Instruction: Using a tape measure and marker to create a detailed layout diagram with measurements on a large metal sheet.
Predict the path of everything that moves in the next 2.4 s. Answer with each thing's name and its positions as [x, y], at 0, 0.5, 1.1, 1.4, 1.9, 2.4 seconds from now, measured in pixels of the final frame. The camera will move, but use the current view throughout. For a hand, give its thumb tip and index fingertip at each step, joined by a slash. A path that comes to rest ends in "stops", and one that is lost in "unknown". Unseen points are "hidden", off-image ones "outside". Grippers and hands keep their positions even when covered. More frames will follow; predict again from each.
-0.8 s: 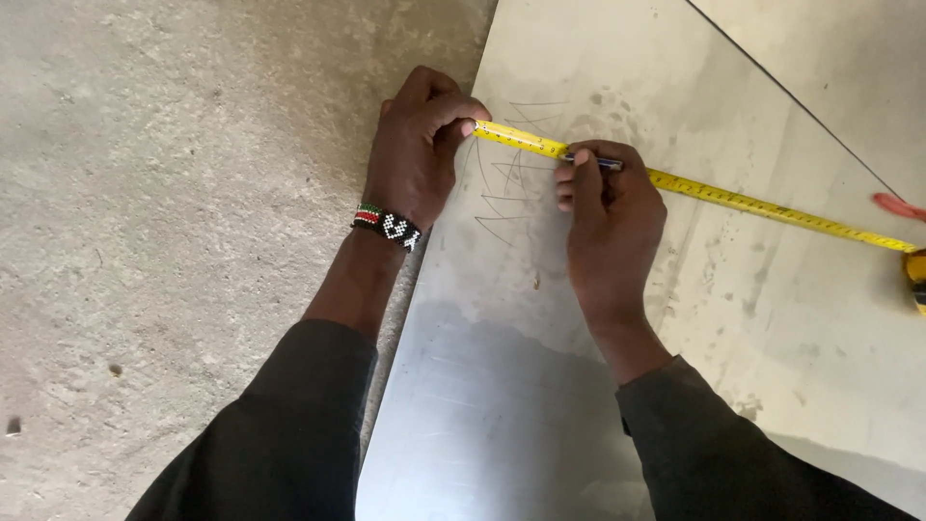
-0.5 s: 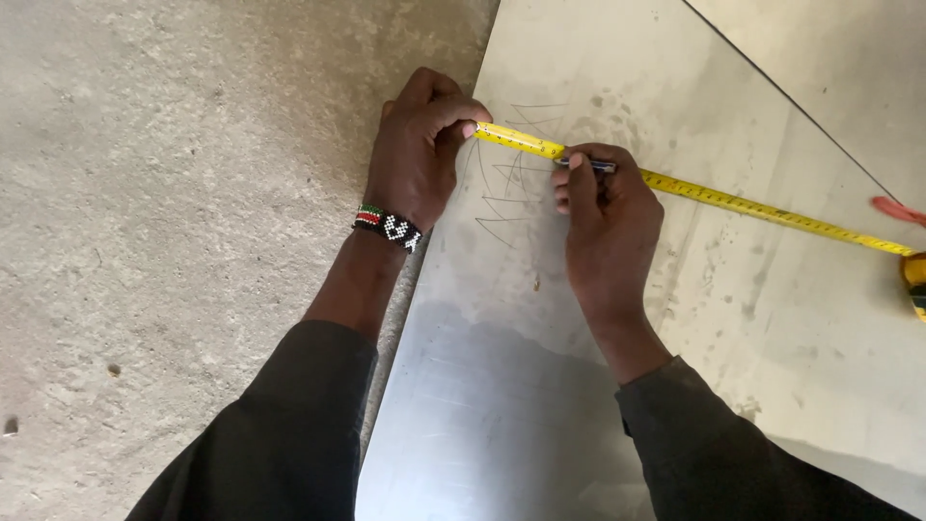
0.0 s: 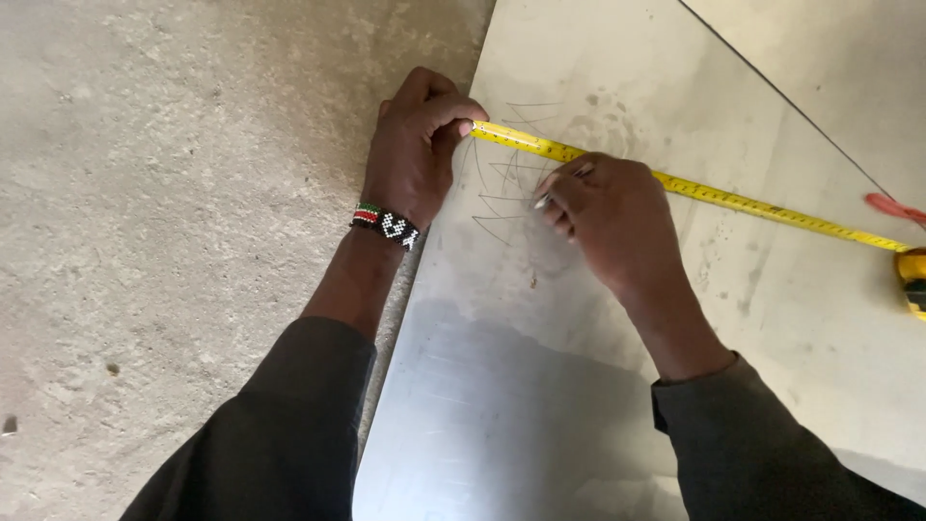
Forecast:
dark marker pen: [561, 187] [580, 162] [616, 164] [606, 167] [595, 171] [604, 165]
right hand: [563, 182]/[546, 196] [570, 154]/[556, 157] [604, 159]/[580, 159] [601, 161]/[579, 160] [581, 187]/[570, 217] [599, 160]/[579, 160]

